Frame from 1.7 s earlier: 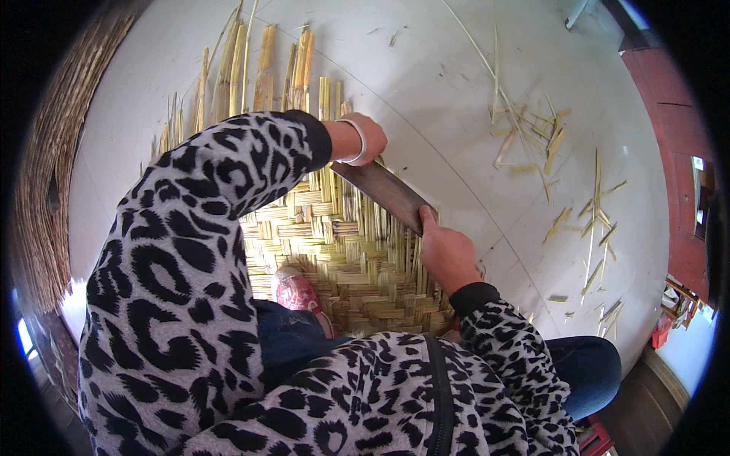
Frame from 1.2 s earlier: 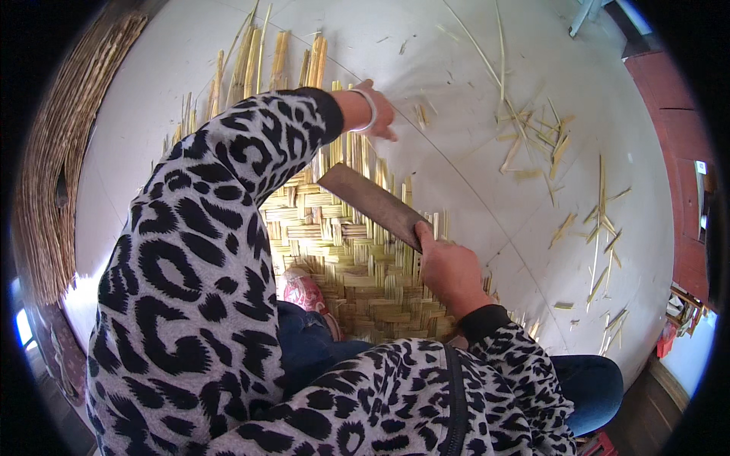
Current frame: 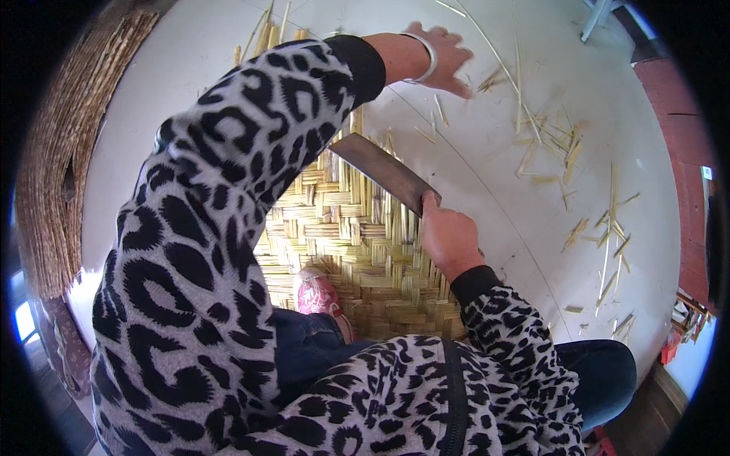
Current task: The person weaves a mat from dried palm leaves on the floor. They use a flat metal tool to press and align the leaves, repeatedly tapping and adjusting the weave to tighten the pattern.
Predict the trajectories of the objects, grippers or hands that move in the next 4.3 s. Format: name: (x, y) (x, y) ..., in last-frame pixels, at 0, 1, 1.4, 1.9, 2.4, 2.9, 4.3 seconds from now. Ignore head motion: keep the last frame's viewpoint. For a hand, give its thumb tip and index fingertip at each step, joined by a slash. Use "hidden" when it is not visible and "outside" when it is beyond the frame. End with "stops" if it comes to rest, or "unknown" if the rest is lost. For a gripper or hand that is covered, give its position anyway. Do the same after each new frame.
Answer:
flat metal cleaver: (386, 171) (403, 194) (377, 176) (373, 143) (383, 150) (363, 152) (351, 124)
wide golden leaf strip: (335, 56) (335, 56) (335, 56) (335, 56) (335, 56) (335, 56) (330, 38)
left hand: (473, 95)/(469, 73) (425, 168)/(419, 164) (382, 116)/(363, 100) (354, 108)/(349, 102) (454, 124)/(440, 116) (337, 85)/(353, 78) (340, 75)/(338, 75)
right hand: (432, 220)/(431, 200) (439, 225)/(439, 202) (437, 223)/(433, 199) (420, 182)/(417, 166) (408, 178)/(412, 167) (424, 193)/(419, 173) (395, 153)/(396, 136)

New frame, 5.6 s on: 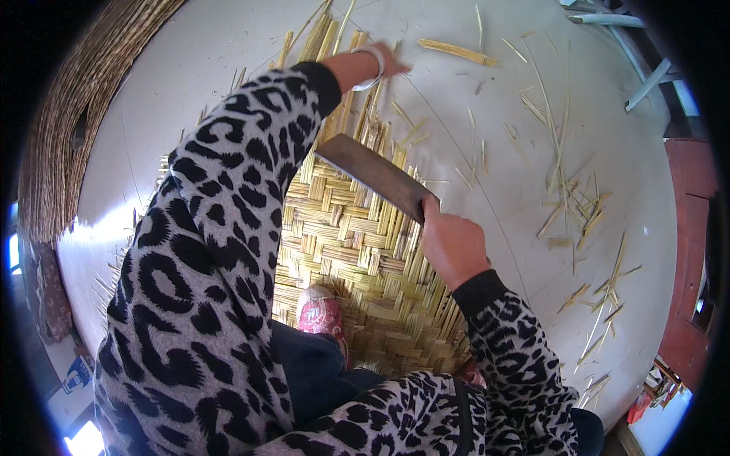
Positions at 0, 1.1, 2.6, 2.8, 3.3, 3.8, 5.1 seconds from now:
flat metal cleaver: (376, 176) (377, 143) (373, 145) (376, 145) (372, 147) (372, 149) (361, 143)
thin pale leaf strip: hidden hidden hidden hidden hidden (401, 60) (383, 51)
left hand: (417, 71)/(388, 58) (391, 72)/(389, 85) (384, 95)/(376, 100) (394, 91)/(385, 98) (383, 110)/(379, 108) (398, 82)/(392, 88) (385, 92)/(378, 89)
right hand: (432, 226)/(434, 205) (425, 190)/(427, 169) (406, 182)/(412, 170) (408, 181)/(413, 172) (401, 176)/(409, 170) (421, 189)/(425, 181) (418, 186)/(415, 166)

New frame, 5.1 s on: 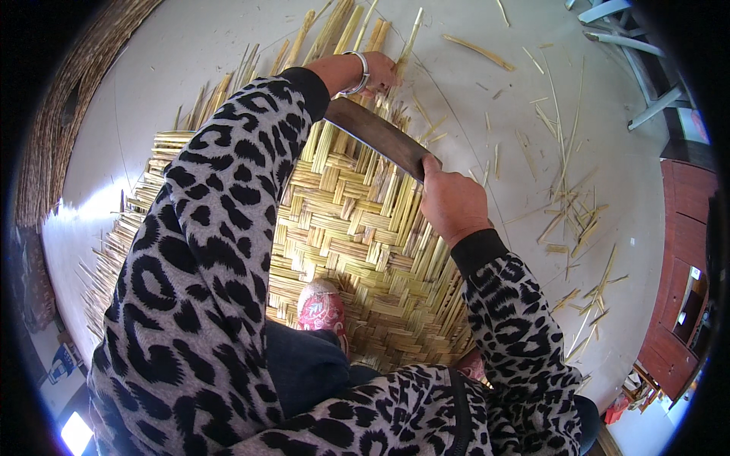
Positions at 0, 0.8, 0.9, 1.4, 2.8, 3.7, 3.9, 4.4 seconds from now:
flat metal cleaver: (379, 136) (384, 129) (385, 130) (388, 132) (350, 205) (358, 159) (362, 167) (381, 189)
thin pale leaf strip: (408, 43) (425, 58) (431, 63) (429, 83) stops
bunch of yellow leaf strips: hidden hidden hidden (377, 38) (375, 46) (378, 29) (379, 35) (562, 110)
left hand: (403, 84)/(394, 81) (412, 71)/(403, 71) (417, 76)/(408, 75) (405, 68)/(401, 76) (370, 90)/(357, 80) (376, 65)/(372, 78) (382, 79)/(373, 89) (518, 139)/(493, 136)
right hand: (434, 185)/(432, 164) (437, 180)/(441, 164) (438, 180)/(441, 166) (433, 178)/(438, 167) (414, 245)/(406, 218) (419, 209)/(415, 183) (410, 206)/(414, 184) (396, 199)/(403, 181)

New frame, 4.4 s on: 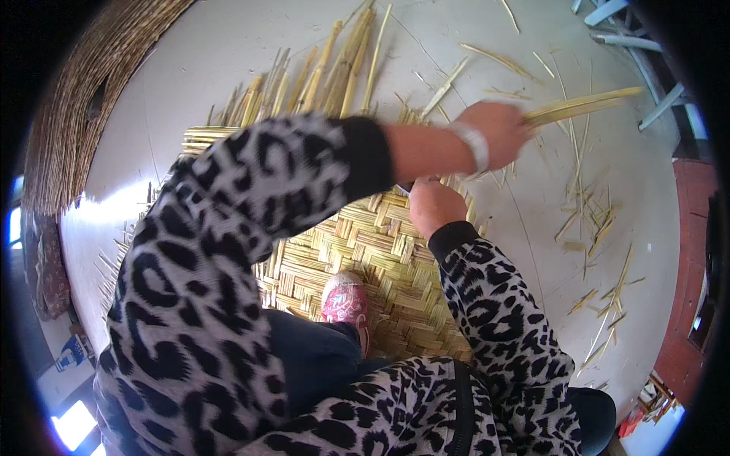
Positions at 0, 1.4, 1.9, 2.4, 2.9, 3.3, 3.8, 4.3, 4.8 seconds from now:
flat metal cleaver: (406, 186) (378, 121) (368, 122) (383, 154) (332, 157) (341, 166) (333, 150) (337, 116) (341, 117)
bunch of yellow leaf strips: (570, 107) (508, 43) stops
narrow yellow leaf strip: (376, 57) (372, 22) (452, 74) (369, 36) stops
left hand: (531, 134)/(509, 133) (381, 46)/(384, 62) (441, 100)/(452, 91) (326, 47)/(316, 68) (339, 93)/(320, 95) (326, 77)/(313, 76) (347, 76)/(328, 84) (344, 51)/(347, 60) (346, 51)/(346, 63)
right hand: (420, 195)/(427, 179) (430, 162)/(430, 139) (410, 153)/(417, 151) (441, 200)/(433, 175) (396, 195)/(386, 166) (407, 199)/(397, 173) (407, 180)/(394, 157) (399, 150)/(393, 125) (391, 147)/(393, 128)

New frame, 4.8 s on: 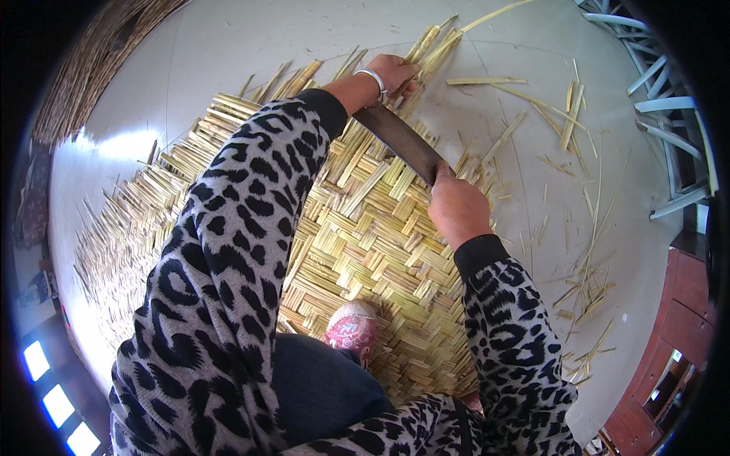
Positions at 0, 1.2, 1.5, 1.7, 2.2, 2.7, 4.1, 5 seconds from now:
flat metal cleaver: (399, 139) (369, 191) (370, 192) (373, 193) (361, 157) (369, 163) (373, 201) (289, 291)
left hand: (420, 68)/(413, 79) (399, 95)/(380, 80) (400, 92)/(380, 78) (394, 87)/(378, 75) (391, 48)/(392, 67) (389, 87)/(376, 108) (352, 72)/(343, 82) (239, 263)/(242, 256)
right hand: (443, 189)/(447, 168) (428, 234)/(420, 200) (425, 235)/(417, 200) (425, 233)/(418, 201) (421, 207)/(418, 177) (404, 191)/(411, 179) (434, 248)/(425, 215) (319, 312)/(327, 316)

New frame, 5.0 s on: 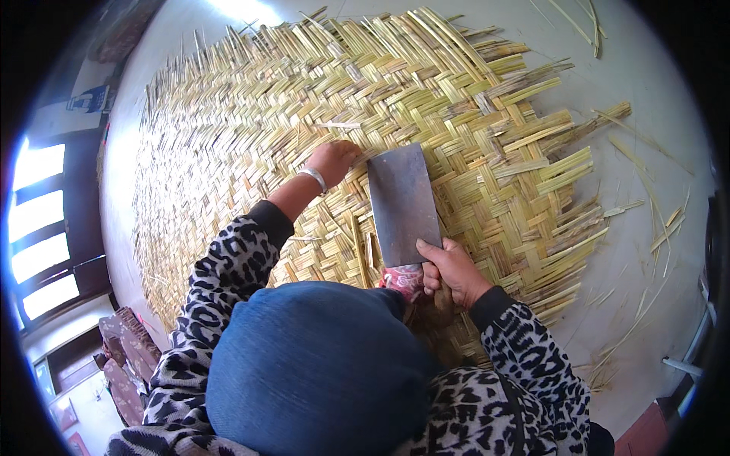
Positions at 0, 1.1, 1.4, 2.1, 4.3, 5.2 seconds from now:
flat metal cleaver: (404, 205) (392, 208) (397, 210) (423, 170) (381, 130) (444, 149)
left hand: (353, 154)/(357, 151) (367, 157)/(355, 160) (375, 155)/(357, 160) (373, 163)/(358, 165) (364, 149)/(365, 160) (367, 160)/(359, 160)
right hand: (420, 242)/(423, 250) (404, 245)/(407, 258) (412, 246)/(422, 263) (451, 218)/(461, 228) (395, 171)/(407, 189) (458, 197)/(471, 209)

